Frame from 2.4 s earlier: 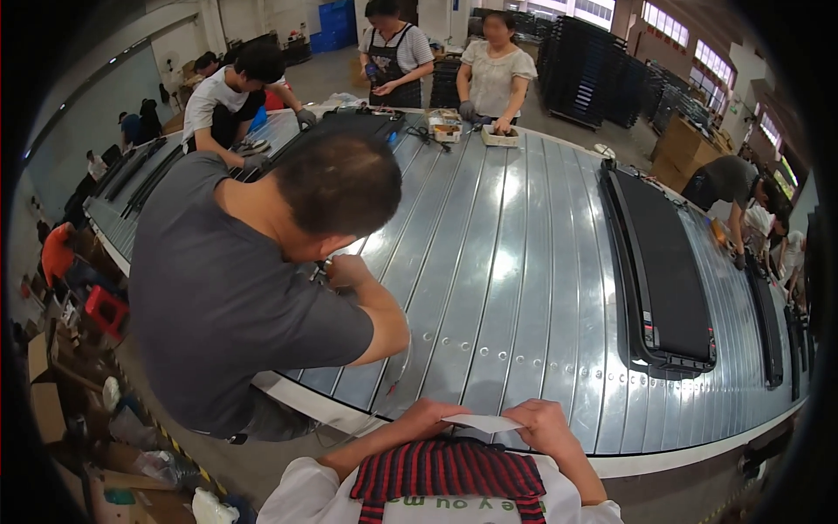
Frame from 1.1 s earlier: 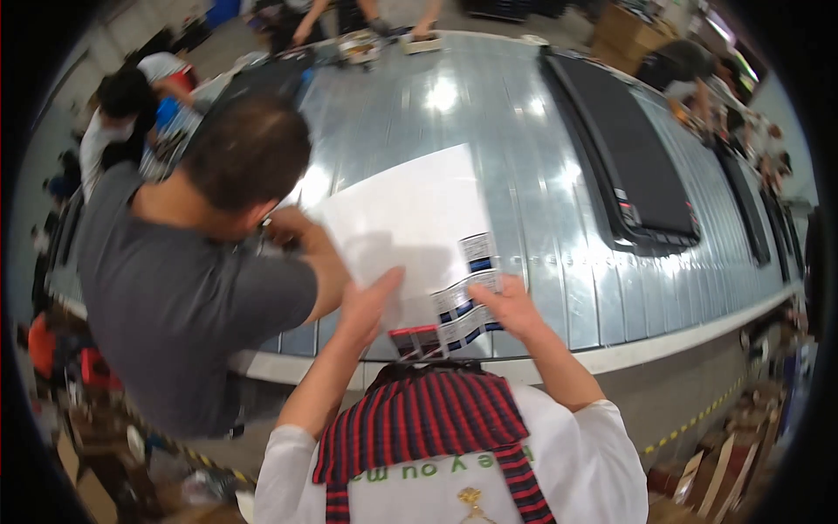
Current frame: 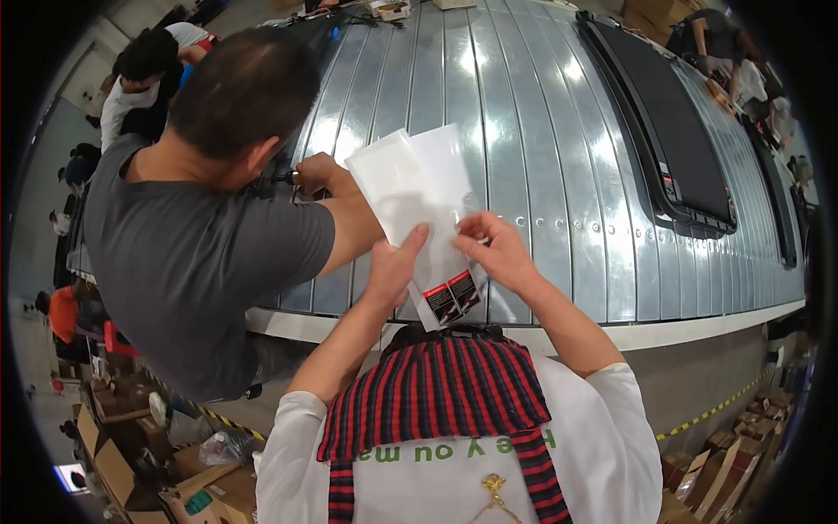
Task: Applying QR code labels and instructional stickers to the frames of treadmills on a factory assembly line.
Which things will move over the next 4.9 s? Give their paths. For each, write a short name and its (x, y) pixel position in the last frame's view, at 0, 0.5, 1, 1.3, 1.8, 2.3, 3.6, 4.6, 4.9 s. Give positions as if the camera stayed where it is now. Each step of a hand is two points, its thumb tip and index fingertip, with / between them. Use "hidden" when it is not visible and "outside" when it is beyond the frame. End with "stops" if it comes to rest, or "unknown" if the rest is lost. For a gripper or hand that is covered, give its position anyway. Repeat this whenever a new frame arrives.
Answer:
white sticker backing sheets: (419, 216) (414, 209) (395, 186) (377, 189) (352, 185) (343, 188) (312, 181) (314, 210) (312, 233)
red and black warning sticker: (463, 291) (462, 245) hidden hidden hidden hidden (296, 246) (192, 338) (146, 434)
white and blue QR code label: hidden hidden hidden hidden hidden hidden (348, 191) (351, 225) (345, 239)
left hand: (423, 227)/(425, 219) (421, 229)/(418, 218) (413, 237)/(415, 239) (395, 241)/(395, 245) (360, 240)/(360, 241) (341, 239)/(352, 240) (320, 227)/(327, 216) (306, 253)/(314, 244) (303, 265)/(308, 261)
right hand: (460, 239)/(464, 232) (457, 205)/(463, 198) (418, 257)/(421, 252) (407, 255)/(409, 257) (373, 249)/(373, 253) (362, 250)/(360, 253) (323, 253)/(313, 242) (230, 350)/(194, 346) (196, 432)/(140, 435)

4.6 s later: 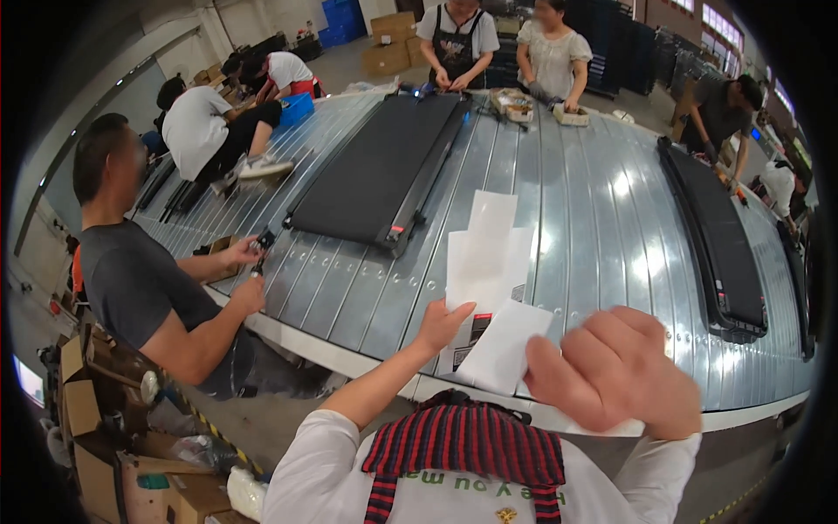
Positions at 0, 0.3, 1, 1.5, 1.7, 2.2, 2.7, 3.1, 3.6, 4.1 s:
white sticker backing sheets: (486, 272) (474, 292) (421, 299) (389, 300) (396, 280) (383, 273) (388, 274) (377, 281) (358, 296) (387, 251)
red and black warning sticker: (504, 347) (436, 431) (342, 239) (377, 259) (382, 268) (392, 283) (398, 294) (428, 293) (419, 237) (410, 207)
white and blue QR code label: (517, 296) (504, 307) (462, 313) (428, 318) (413, 319) hidden hidden hidden hidden hidden
left hand: (470, 309)/(471, 303) (459, 319)/(456, 316) (400, 335)/(400, 325) (365, 310)/(373, 302) (371, 300)/(381, 293) (357, 286)/(364, 284) (354, 284)/(358, 286) (352, 281)/(358, 277) (350, 276)/(353, 277) (386, 240)/(389, 240)
right hand: (555, 363)/(551, 350) (540, 438)/(493, 448) (450, 275)/(442, 243) (413, 302)/(436, 283) (405, 314)/(430, 289) (396, 295)/(408, 279) (420, 321)/(423, 306) (458, 314)/(461, 317) (447, 264)/(447, 269) (433, 229)/(434, 232)

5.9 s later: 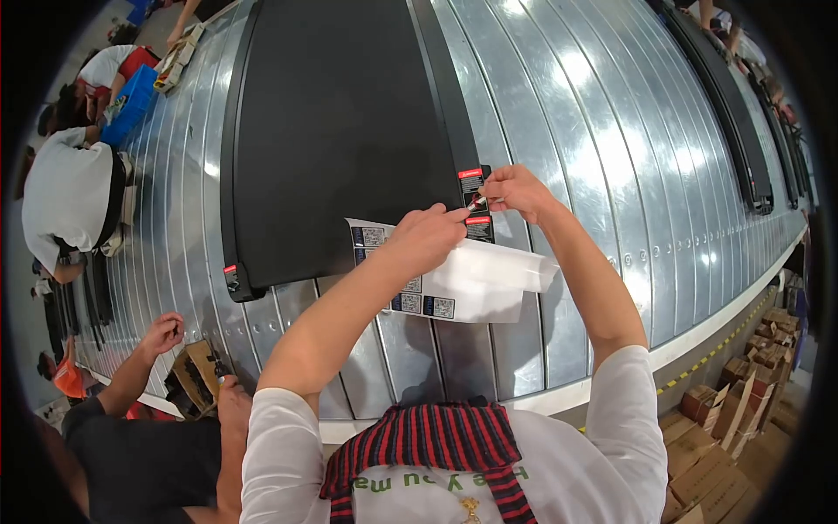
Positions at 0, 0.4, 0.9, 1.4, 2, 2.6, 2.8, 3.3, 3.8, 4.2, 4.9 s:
white sticker backing sheets: (458, 278) (461, 276) (469, 275) (410, 311) (280, 374) (217, 436) (233, 452) (259, 434) (255, 438) (262, 427) (269, 434)
red and black warning sticker: (473, 189) (467, 182) (479, 244) stops
white and blue QR code label: hidden hidden hidden (462, 369) (365, 397) (268, 454) hidden hidden hidden hidden hidden
left hand: (442, 242)/(446, 243) (450, 235)/(452, 230) (468, 238)/(467, 236) (345, 387)/(347, 358) (282, 405)/(285, 376) (260, 483)/(258, 443) (273, 495)/(268, 450) (308, 474)/(306, 433) (288, 494)/(284, 446) (298, 481)/(291, 440) (306, 491)/(300, 449)
right hand: (482, 189)/(486, 192) (482, 196)/(492, 188) (473, 170)/(497, 183) (506, 253)/(493, 247) (370, 410)/(363, 397) (287, 460)/(280, 434) (302, 480)/(286, 462) (335, 464)/(329, 450) (318, 453)/(313, 440) (325, 445)/(319, 433) (324, 462)/(318, 444)

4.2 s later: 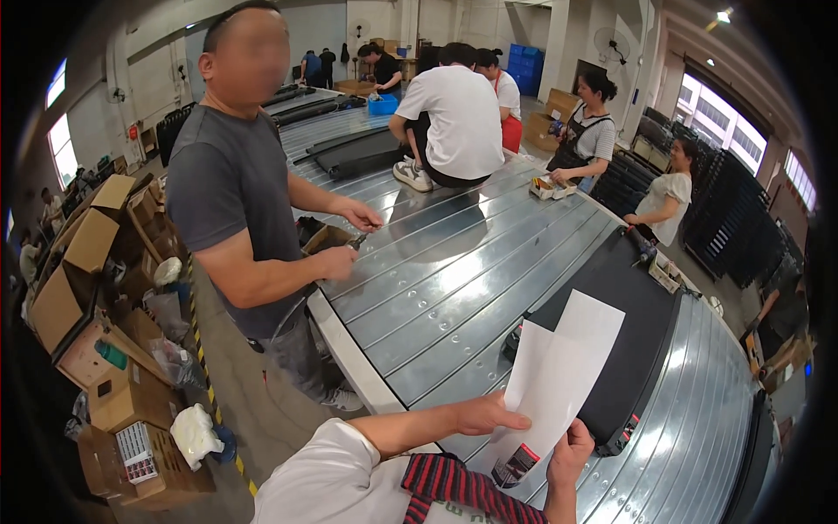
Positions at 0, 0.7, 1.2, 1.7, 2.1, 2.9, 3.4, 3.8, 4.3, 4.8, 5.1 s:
white sticker backing sheets: (553, 383) (548, 389) (513, 371) (516, 361) (544, 369) (542, 372) (496, 383) (476, 375) (478, 383) (462, 400) (458, 406)
white and blue QR code label: hidden hidden (532, 462) (580, 413) (507, 376) (482, 377) (466, 386) (572, 352) (557, 412) (569, 413) (559, 400)
left hand: (528, 423)/(545, 405) (512, 435)/(537, 414) (482, 432)/(513, 407) (495, 370)/(499, 360) (525, 385)/(521, 389) (502, 388)/(509, 385) (474, 385)/(479, 387) (452, 378)/(456, 376) (448, 381)/(454, 375) (447, 382)/(452, 381) (440, 382)/(442, 381)
right hand: (556, 424)/(557, 417) (553, 428)/(554, 420) (540, 432)/(539, 424) (592, 422)/(586, 420) (495, 403)/(506, 394) (491, 386)/(495, 381) (469, 400)/(474, 395) (560, 376)/(570, 366) (554, 424)/(556, 421) (571, 425)/(571, 425) (562, 409)/(564, 410)

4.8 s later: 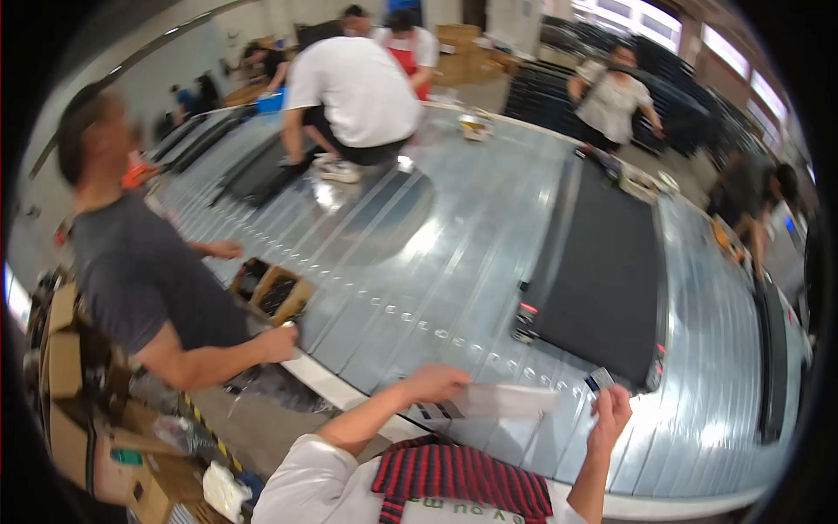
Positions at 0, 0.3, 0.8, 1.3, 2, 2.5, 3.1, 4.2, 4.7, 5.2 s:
white sticker backing sheets: (484, 401) (482, 405) (477, 407) (471, 399) (468, 412) (449, 409) (440, 412) (495, 354) (506, 344) (505, 344)
white and blue QR code label: (598, 380) (590, 365) (567, 366) (549, 357) (511, 369) (472, 377) (451, 394) (559, 301) (537, 286) (535, 287)
left hand: (461, 390)/(466, 386) (453, 389)/(455, 387) (459, 385)/(463, 384) (459, 381)/(464, 382) (448, 393)/(449, 391) (437, 391)/(441, 390) (437, 391)/(440, 390) (482, 335)/(488, 336) (496, 323)/(502, 323) (497, 323)/(502, 322)
right hand: (605, 391)/(604, 390) (591, 379)/(593, 379) (566, 387)/(567, 388) (549, 380)/(549, 383) (523, 384)/(526, 384) (496, 388)/(499, 391) (478, 405)/(481, 410) (563, 315)/(563, 319) (542, 299)/(544, 304) (540, 300)/(541, 305)

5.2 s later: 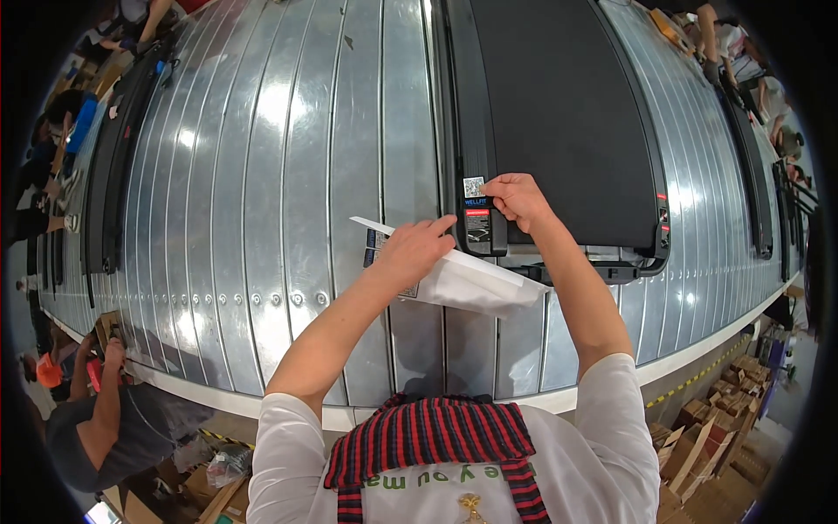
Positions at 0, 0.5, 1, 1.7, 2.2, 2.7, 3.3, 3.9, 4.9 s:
white sticker backing sheets: (458, 279) (455, 277) (454, 271) (464, 275) (383, 401) (314, 463) (234, 474) (201, 428) (200, 379)
white and blue QR code label: (474, 191) (475, 190) (477, 190) (480, 191) (490, 207) stops
left hand: (434, 252)/(440, 247) (437, 249)/(443, 246) (439, 241)/(445, 238) (455, 240)/(451, 239) (361, 406)/(362, 400) (305, 470)/(302, 461) (229, 481)/(227, 476) (195, 438)/(192, 428) (191, 378)/(191, 371)
right hand: (483, 187)/(487, 194) (485, 187)/(487, 193) (487, 187)/(489, 193) (487, 193)/(492, 198) (483, 230)/(487, 207) (444, 200)/(467, 189) (296, 301)/(298, 282) (292, 295)/(297, 277) (284, 308)/(285, 292)

